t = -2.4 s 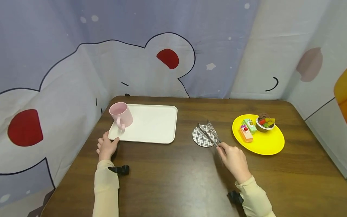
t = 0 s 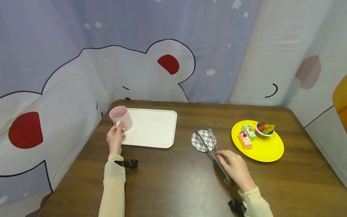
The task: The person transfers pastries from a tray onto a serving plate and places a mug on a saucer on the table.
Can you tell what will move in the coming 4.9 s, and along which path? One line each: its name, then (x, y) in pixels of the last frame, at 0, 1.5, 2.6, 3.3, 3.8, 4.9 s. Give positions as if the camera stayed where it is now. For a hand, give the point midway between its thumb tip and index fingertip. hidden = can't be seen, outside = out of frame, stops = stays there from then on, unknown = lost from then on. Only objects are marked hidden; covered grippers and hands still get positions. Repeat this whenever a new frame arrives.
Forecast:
pink mug: (121, 119) (136, 116) (175, 118) (197, 126) (201, 130) (202, 131)
metal tongs: (214, 153) (214, 153) (221, 146) (231, 141) stops
left hand: (122, 125) (132, 122) (167, 126) (188, 134) (193, 137) (192, 134)
right hand: (215, 154) (233, 154) (223, 152) (231, 148) stops

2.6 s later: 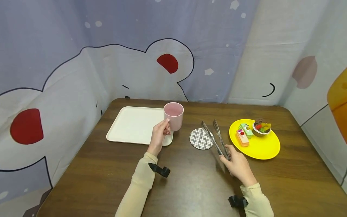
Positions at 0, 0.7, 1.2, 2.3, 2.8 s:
pink mug: (173, 116) (196, 125) (199, 128) stops
metal tongs: (219, 144) (228, 139) (229, 139) (227, 138) (215, 135)
left hand: (166, 124) (187, 131) (191, 135) (190, 132) (204, 140)
right hand: (220, 150) (229, 146) (230, 146) (228, 145) (217, 145)

